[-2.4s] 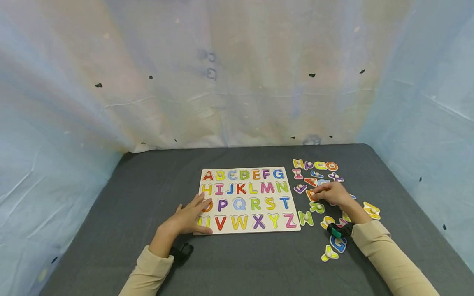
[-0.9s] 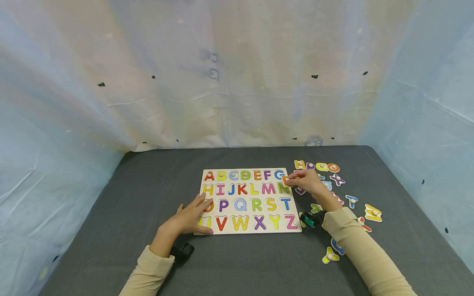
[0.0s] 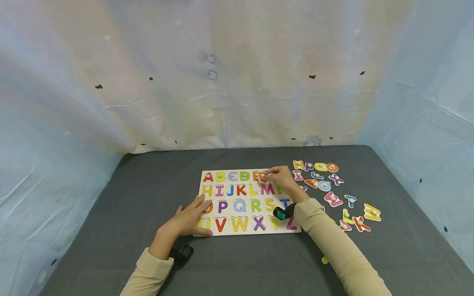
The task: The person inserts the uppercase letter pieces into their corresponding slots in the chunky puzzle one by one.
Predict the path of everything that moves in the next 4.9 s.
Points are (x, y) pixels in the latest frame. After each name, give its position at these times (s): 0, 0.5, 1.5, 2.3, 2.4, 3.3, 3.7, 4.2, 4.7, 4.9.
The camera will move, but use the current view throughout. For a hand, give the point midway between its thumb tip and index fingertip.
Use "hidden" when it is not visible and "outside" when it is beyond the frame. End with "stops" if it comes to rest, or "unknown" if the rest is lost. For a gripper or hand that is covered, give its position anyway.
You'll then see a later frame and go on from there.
purple letter F piece: (304, 189) (304, 189) (304, 189) (304, 189) (304, 189) (303, 191) (303, 193) (295, 185) (279, 176) (271, 175)
right hand: (259, 177) (252, 175) (264, 176) (293, 185) (294, 186) (300, 190) (302, 192) (294, 185) (277, 176) (270, 175)

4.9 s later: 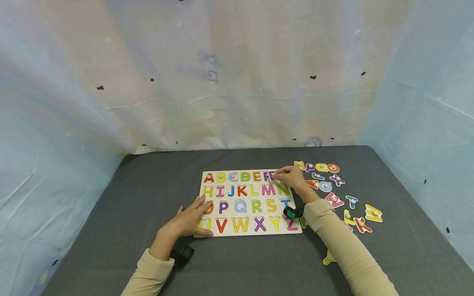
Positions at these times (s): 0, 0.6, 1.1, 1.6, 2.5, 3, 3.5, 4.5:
blue letter G piece: (340, 245) (340, 245) (340, 245) (340, 245) (340, 245) (340, 245) (339, 245) (325, 224)
right hand: (271, 176) (265, 175) (265, 176) (274, 176) (313, 204) (332, 232) (337, 245) (324, 226)

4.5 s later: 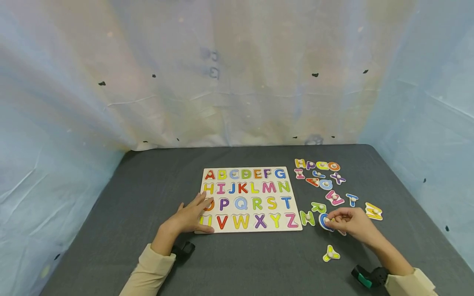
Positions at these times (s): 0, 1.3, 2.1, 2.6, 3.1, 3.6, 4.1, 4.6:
blue letter G piece: (326, 221) (288, 176) (279, 174) stops
right hand: (324, 223) (286, 177) (277, 173) (276, 172) (280, 171) (299, 163) stops

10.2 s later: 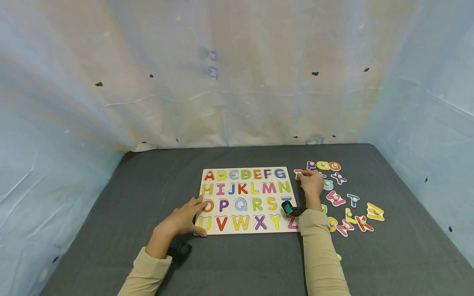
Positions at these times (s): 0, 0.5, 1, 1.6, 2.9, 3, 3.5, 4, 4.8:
pink letter I piece: (298, 173) (299, 171) (278, 170) (247, 179) (220, 189) stops
right hand: (299, 173) (297, 171) (275, 169) (243, 180) (215, 189) (215, 189) (216, 189) (237, 185) (298, 176)

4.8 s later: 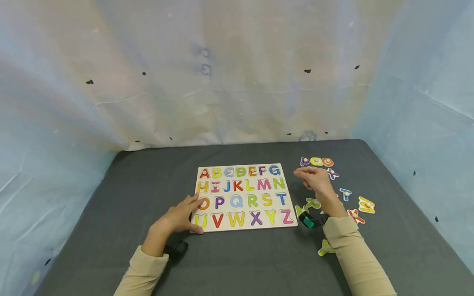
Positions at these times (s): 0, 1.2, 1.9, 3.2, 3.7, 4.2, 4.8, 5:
blue letter J piece: hidden (311, 169) (311, 170) (262, 178) (244, 184) (230, 187) stops
right hand: (292, 172) (310, 171) (312, 171) (259, 175) (240, 182) (228, 186) (225, 187) (224, 187)

